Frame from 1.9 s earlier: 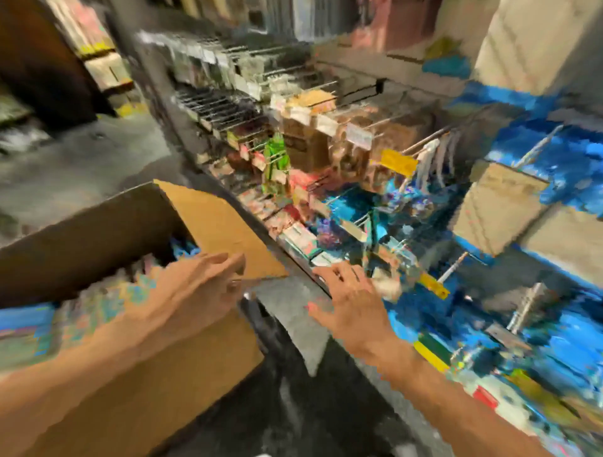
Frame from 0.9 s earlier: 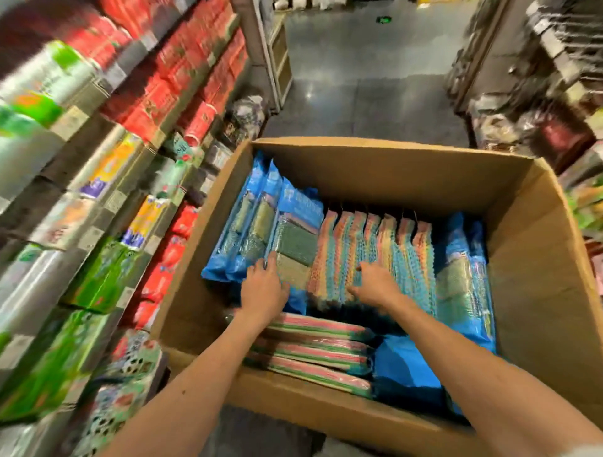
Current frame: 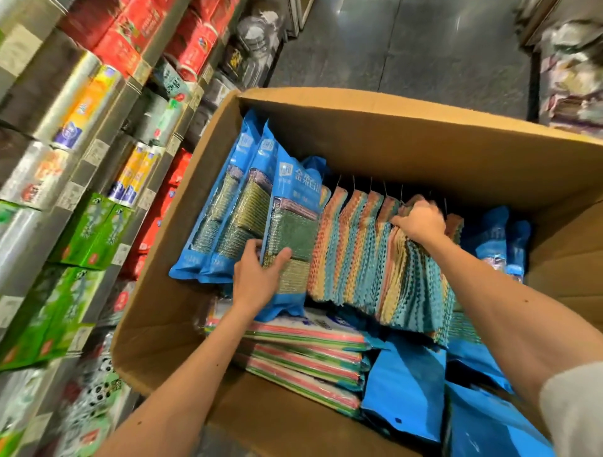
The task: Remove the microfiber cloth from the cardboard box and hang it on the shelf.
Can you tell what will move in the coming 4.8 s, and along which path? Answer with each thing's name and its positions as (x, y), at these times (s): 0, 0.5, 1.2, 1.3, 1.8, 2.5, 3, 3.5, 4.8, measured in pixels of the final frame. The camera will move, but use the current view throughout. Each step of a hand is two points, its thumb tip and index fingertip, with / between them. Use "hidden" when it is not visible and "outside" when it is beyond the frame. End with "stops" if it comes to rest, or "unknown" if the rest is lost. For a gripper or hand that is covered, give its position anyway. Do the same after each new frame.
blue Jinrou scouring pad pack: (290, 236) (288, 262) outside outside hidden hidden hidden hidden hidden
microfiber cloth pack with blue header: (405, 269) (403, 290) outside outside hidden hidden hidden hidden hidden
left hand: (289, 247)/(267, 244) (280, 262)/(261, 241) (177, 419)/(182, 370) outside/(186, 399) unknown
right hand: (391, 217)/(413, 206) (418, 253)/(435, 240) (220, 442)/(301, 456) outside unknown

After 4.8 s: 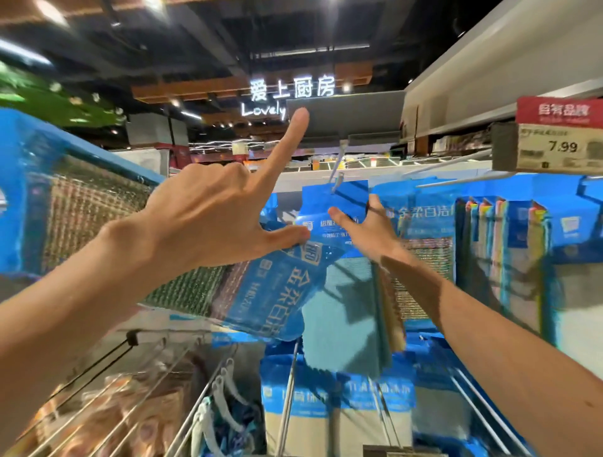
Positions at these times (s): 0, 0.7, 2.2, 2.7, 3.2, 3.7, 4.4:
blue Jinrou scouring pad pack: (155, 240) (264, 291) (502, 262) (461, 271) (416, 258) (424, 259) (424, 259)
microfiber cloth pack with blue header: (344, 278) hidden (332, 256) stops
red-topped 9.99 price tag: (349, 115) (347, 117) (352, 145) stops
red-topped 7.99 price tag: (560, 135) (560, 135) (550, 107) (546, 135) stops
left hand: (311, 230)/(300, 100) (345, 199)/(297, 102) (498, 155)/(511, 86) (483, 235)/(465, 187) (412, 211)/(405, 193) (397, 277)/(390, 269) unknown
right hand: (330, 207)/(349, 204) (404, 314)/(401, 297) (548, 165)/(560, 158) (495, 250)/(553, 218) (436, 234)/(456, 214) (437, 324)/(450, 306) unknown

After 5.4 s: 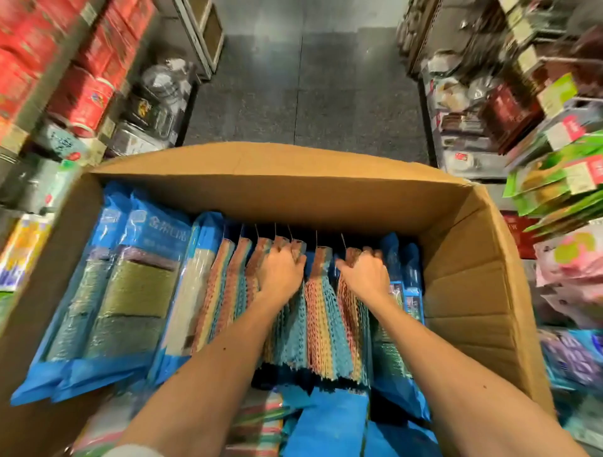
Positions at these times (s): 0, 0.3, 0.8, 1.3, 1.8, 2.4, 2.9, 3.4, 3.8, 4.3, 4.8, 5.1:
microfiber cloth pack with blue header: (287, 311) (290, 314) (287, 315) (233, 337) outside hidden hidden hidden hidden hidden hidden hidden
microfiber cloth pack with blue header: (353, 316) (358, 316) (369, 331) outside hidden hidden hidden hidden hidden hidden hidden hidden
left hand: (301, 253)/(289, 248) (310, 258)/(278, 250) (290, 287)/(281, 275) (187, 366)/(176, 342) unknown
right hand: (338, 258)/(363, 256) (347, 262)/(363, 271) (363, 288)/(370, 295) (354, 416)/(360, 442) unknown

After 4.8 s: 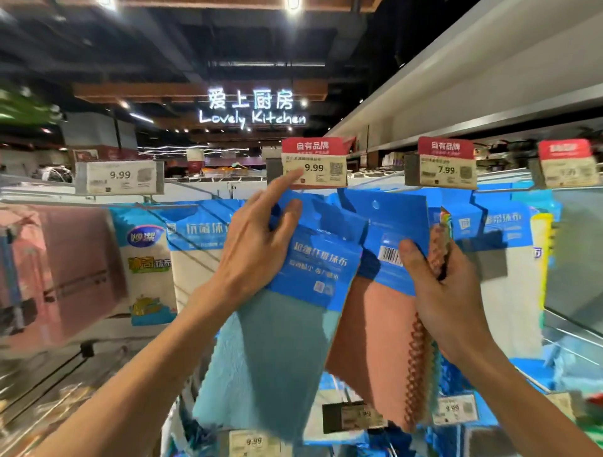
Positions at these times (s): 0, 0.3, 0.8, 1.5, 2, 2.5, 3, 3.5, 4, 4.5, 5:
microfiber cloth pack with blue header: (283, 316) (280, 282) (288, 268) (300, 270) (300, 270) hidden hidden hidden hidden hidden hidden
microfiber cloth pack with blue header: (388, 306) (390, 304) (387, 297) (354, 306) (303, 302) (307, 290) (317, 276) (300, 280) (297, 257) (297, 265) (297, 265)
red-topped 9.99 price tag: (313, 162) (308, 155) (305, 146) (314, 163) (311, 155) (308, 146) (309, 147) (312, 162) stops
left hand: (293, 198)/(299, 168) (285, 187)/(298, 158) (300, 183)/(298, 183) (325, 175)/(311, 220) (297, 230)/(309, 164) (288, 182)/(299, 154) (288, 177)/(296, 153) (284, 227)/(269, 205) (276, 234)/(272, 210) (210, 389)/(183, 395) unknown
right hand: (406, 242)/(425, 271) (416, 242)/(408, 243) (419, 243)/(409, 240) (347, 256)/(366, 221) (322, 230)/(326, 218) (331, 185)/(330, 192) (328, 175)/(332, 183) (317, 228)/(337, 207) (311, 237)/(325, 210) (260, 423)/(279, 394) unknown

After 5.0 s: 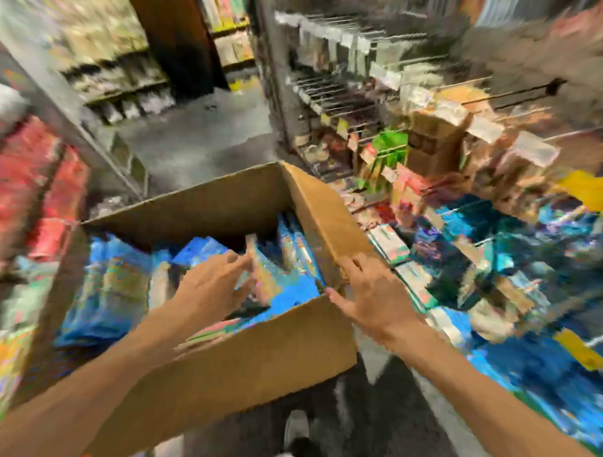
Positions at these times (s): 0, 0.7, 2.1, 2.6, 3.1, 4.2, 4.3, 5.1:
blue Jinrou scouring pad pack: (122, 287) (80, 270) (114, 228) (318, 255) outside hidden hidden hidden
microfiber cloth pack with blue header: hidden (192, 271) (188, 239) (426, 278) outside hidden hidden hidden
left hand: (251, 283)/(248, 277) (109, 290)/(90, 281) (131, 233)/(144, 238) (318, 240)/(328, 235) outside unknown
right hand: (325, 296)/(336, 273) (173, 276)/(180, 264) (185, 216)/(194, 205) (418, 228)/(424, 229) outside unknown

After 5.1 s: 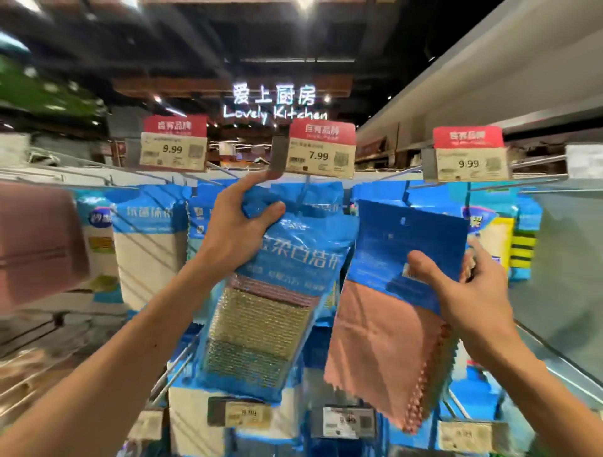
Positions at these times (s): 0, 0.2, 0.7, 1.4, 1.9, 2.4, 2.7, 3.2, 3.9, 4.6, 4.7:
blue Jinrou scouring pad pack: (269, 302) (286, 275) (282, 251) (306, 256) (300, 233) stops
microfiber cloth pack with blue header: (396, 311) (427, 309) (411, 321) (376, 305) (357, 335) (206, 385) (190, 323) (167, 264) (175, 262) (214, 254) (214, 253)
red-topped 9.99 price tag: (173, 143) (173, 143) (173, 143) (173, 143) (173, 143) (173, 143) (173, 143) (182, 142) (188, 121) (243, 138) (243, 138)
red-topped 7.99 price tag: (319, 148) (317, 137) (316, 126) (320, 148) stops
left hand: (280, 203)/(280, 176) (285, 176)/(284, 141) (287, 172)/(291, 134) (307, 210)/(269, 192) (354, 278)/(356, 265) (229, 275)/(229, 290) (177, 245)/(177, 233) (149, 187)/(148, 154) (153, 175)/(132, 120) (200, 199)/(201, 195) (204, 200)/(206, 195)
right hand: (410, 257)/(425, 250) (434, 258)/(463, 252) (417, 261)/(434, 245) (387, 239)/(397, 243) (365, 267)/(391, 264) (254, 288)/(228, 289) (205, 239)/(206, 249) (173, 198)/(181, 201) (184, 169)/(187, 182) (220, 208)/(249, 196) (223, 207)/(252, 197)

